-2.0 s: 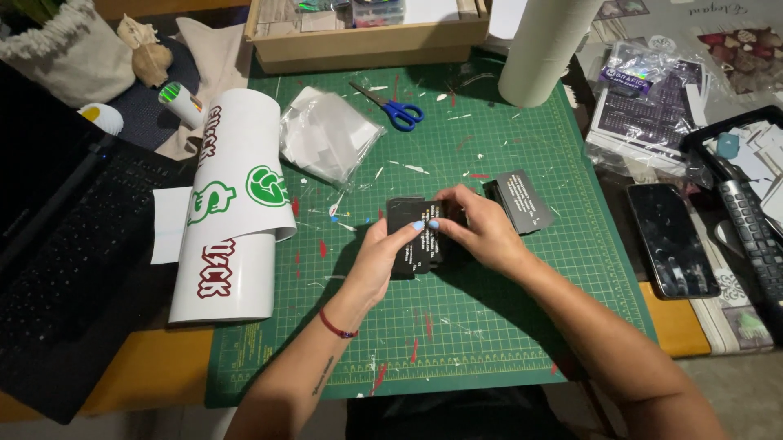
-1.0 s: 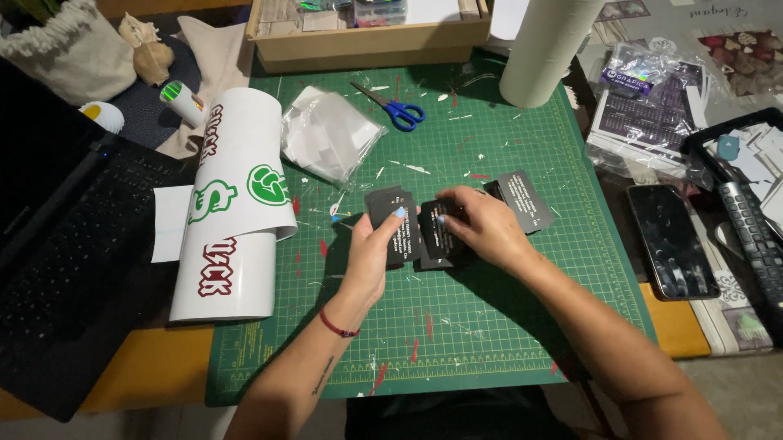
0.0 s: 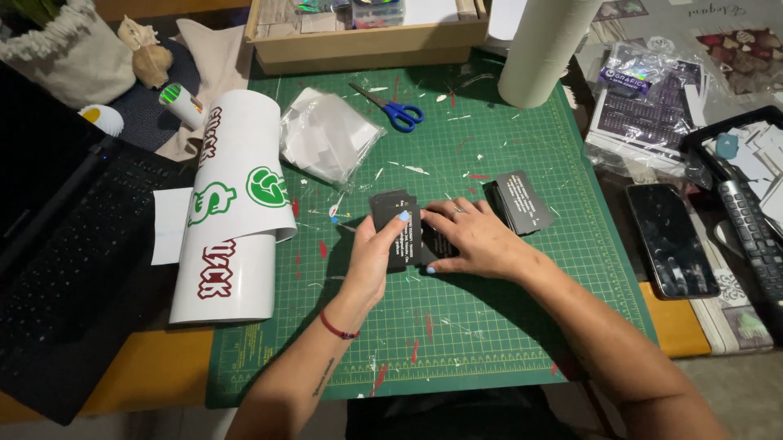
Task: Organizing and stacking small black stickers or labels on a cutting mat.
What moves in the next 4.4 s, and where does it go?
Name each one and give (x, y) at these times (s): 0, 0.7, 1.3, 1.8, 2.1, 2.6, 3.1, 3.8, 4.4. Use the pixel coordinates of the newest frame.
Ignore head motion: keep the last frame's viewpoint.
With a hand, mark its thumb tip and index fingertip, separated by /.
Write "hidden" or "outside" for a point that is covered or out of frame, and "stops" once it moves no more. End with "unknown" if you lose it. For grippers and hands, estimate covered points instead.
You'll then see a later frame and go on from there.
right hand: (430, 271)/(422, 215) (429, 273)/(419, 215) (428, 258)/(425, 211) (432, 243)/(426, 208) (433, 240)/(425, 209) (436, 241)/(428, 217) (441, 236)/(434, 217) (440, 228)/(430, 206) (435, 218)/(429, 203)

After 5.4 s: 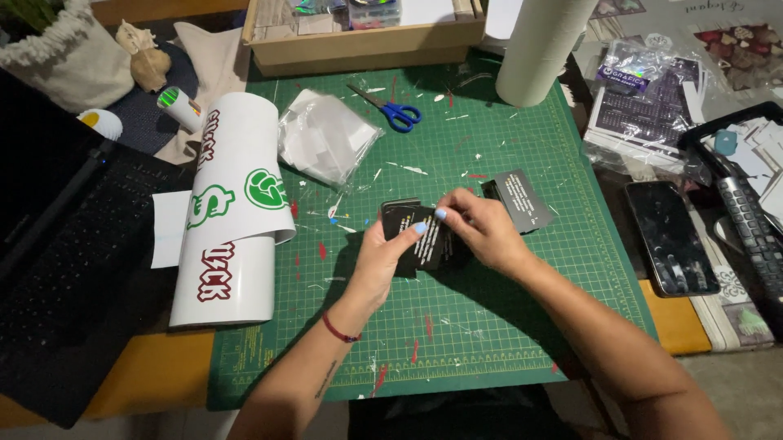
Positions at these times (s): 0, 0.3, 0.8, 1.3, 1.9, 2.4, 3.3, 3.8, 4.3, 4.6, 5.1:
black card with white text: (425, 238) (441, 225) (439, 234) (436, 242) (436, 242) (436, 242) hidden hidden hidden hidden hidden
black card with white text: hidden (398, 239) (396, 236) (393, 235) (395, 236) (397, 234) (404, 240) (407, 236) (404, 230) (407, 228) (419, 234)
left hand: (426, 226)/(420, 217) (417, 217)/(417, 219) (414, 219)/(412, 217) (411, 216)/(410, 216) (413, 216)/(412, 217) (411, 215)/(412, 217) (422, 219)/(419, 214) (420, 220)/(423, 221) (421, 223)/(417, 218) (422, 224)/(418, 217) (431, 232)/(425, 221)
right hand: (439, 215)/(438, 213) (449, 199)/(442, 193) (446, 212)/(445, 202) (434, 286)/(420, 217) (435, 270)/(416, 208) (424, 271)/(419, 207) (417, 278)/(409, 200) (422, 265)/(418, 195) (418, 272)/(419, 190) (425, 245)/(420, 194) (432, 226)/(432, 204)

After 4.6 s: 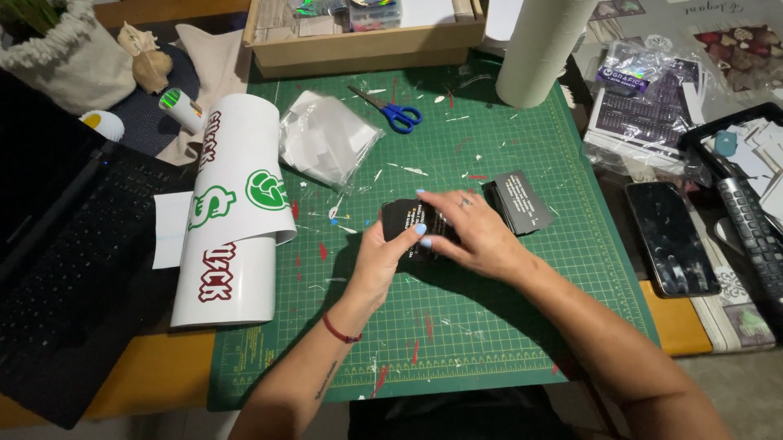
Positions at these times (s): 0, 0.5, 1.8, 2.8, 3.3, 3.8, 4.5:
black card with white text: (407, 229) (419, 234) (436, 221) (434, 237) hidden hidden hidden
black card with white text: hidden hidden (390, 226) (400, 230) (418, 240) (441, 226) (437, 239)
left hand: (423, 224)/(419, 217) (431, 232)/(426, 222) (387, 206)/(400, 214) (406, 217)/(410, 216) (431, 235)/(423, 223) (411, 217)/(407, 218) (401, 215)/(410, 218)
right hand: (426, 245)/(420, 194) (433, 226)/(432, 204) (447, 206)/(435, 186) (441, 218)/(442, 202) (435, 222)/(439, 221) (450, 201)/(442, 194) (440, 220)/(438, 206)

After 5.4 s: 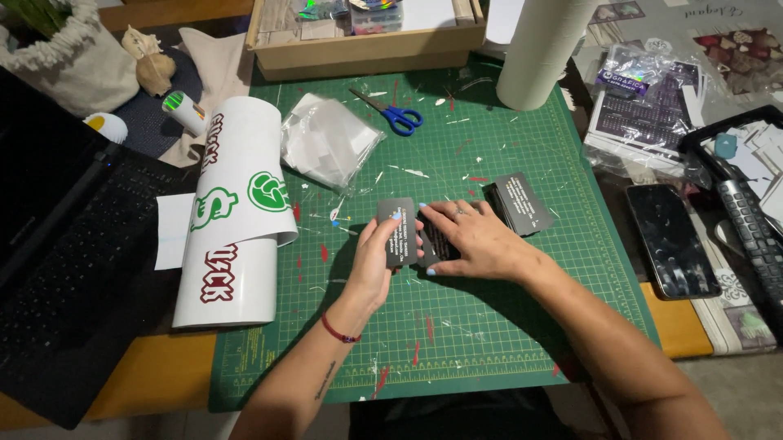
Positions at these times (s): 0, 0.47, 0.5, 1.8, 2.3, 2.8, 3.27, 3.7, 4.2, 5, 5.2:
black card with white text: (398, 232) (398, 233) (398, 233) (405, 236) (411, 233) (416, 232) (428, 226) (439, 225) (437, 235) (441, 241) (441, 241)
black card with white text: hidden hidden hidden hidden hidden hidden hidden (390, 225) (394, 228) (409, 235) (413, 237)
left hand: (400, 215)/(408, 217) (399, 216)/(408, 218) (399, 216)/(408, 218) (415, 222)/(414, 218) (418, 229)/(420, 218) (423, 226)/(418, 212) (422, 226)/(418, 216) (397, 214)/(397, 211) (397, 219)/(401, 212) (422, 228)/(413, 214) (427, 232)/(416, 215)
right hand: (430, 274)/(424, 211) (431, 275)/(424, 214) (432, 274)/(424, 213) (421, 280)/(418, 193) (424, 268)/(419, 192) (429, 238)/(427, 187) (441, 217)/(441, 199) (443, 215)/(434, 188) (444, 226)/(440, 205) (436, 219)/(435, 211) (438, 215)/(435, 214)

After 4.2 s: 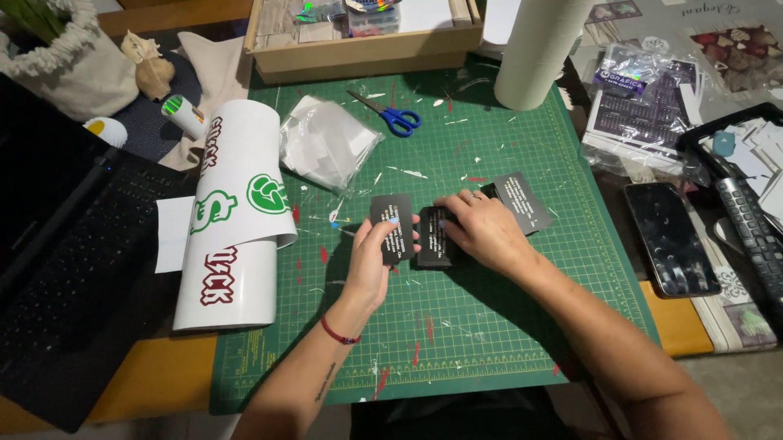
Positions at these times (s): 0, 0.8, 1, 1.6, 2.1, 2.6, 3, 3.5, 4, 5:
stack of black cards: (391, 229) (402, 236) (406, 238) (398, 235) (380, 225) (392, 229) (397, 239) stops
black card with white text: (393, 229) (407, 236) (412, 238) (423, 236) (435, 239) (435, 248) (435, 248) (435, 248) hidden hidden
black card with white text: hidden hidden hidden hidden (381, 225) (395, 229) (413, 240) (415, 241) (441, 223) (438, 244)
left hand: (396, 220)/(400, 213) (421, 229)/(412, 215) (426, 232)/(415, 216) (418, 224)/(409, 213) (374, 209)/(384, 207) (395, 215)/(400, 211) (420, 225)/(411, 215) (422, 227)/(411, 217) (413, 219)/(406, 214) (415, 222)/(411, 213)
right hand: (443, 227)/(439, 206) (434, 220)/(434, 212) (437, 216)/(433, 215) (442, 212)/(442, 219) (445, 216)/(454, 218) (443, 209)/(450, 218) (441, 218)/(444, 222) (435, 221)/(438, 224) (455, 196)/(446, 190) (442, 201)/(440, 204)

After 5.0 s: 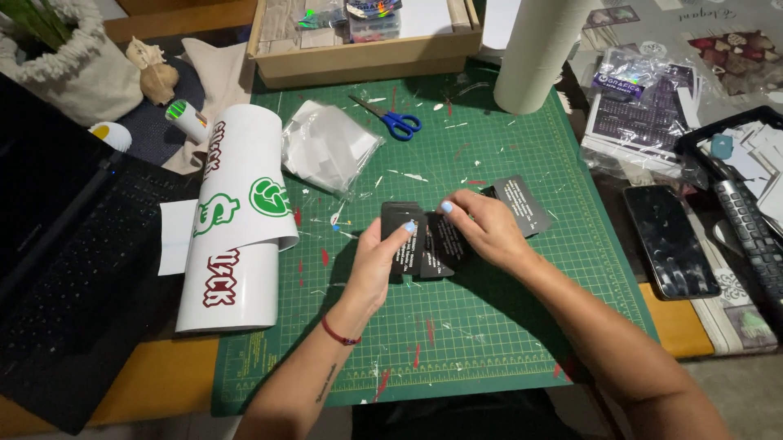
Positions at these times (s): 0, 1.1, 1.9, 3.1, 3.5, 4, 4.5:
black card with white text: (405, 243) (421, 247) (437, 243) (438, 258) (438, 258) hidden hidden
black card with white text: hidden hidden (398, 242) (412, 241) (436, 214) (437, 232) (435, 243)
left hand: (415, 224)/(412, 216) (419, 228)/(413, 216) (401, 218)/(401, 213) (413, 222)/(414, 217) (404, 215)/(409, 218) (397, 215)/(404, 215) (409, 218)/(407, 215)
right hand: (443, 204)/(441, 207) (433, 230)/(435, 226) (442, 223)/(441, 212) (428, 242)/(428, 217) (449, 207)/(446, 191) (448, 223)/(438, 202) (445, 229)/(442, 207)

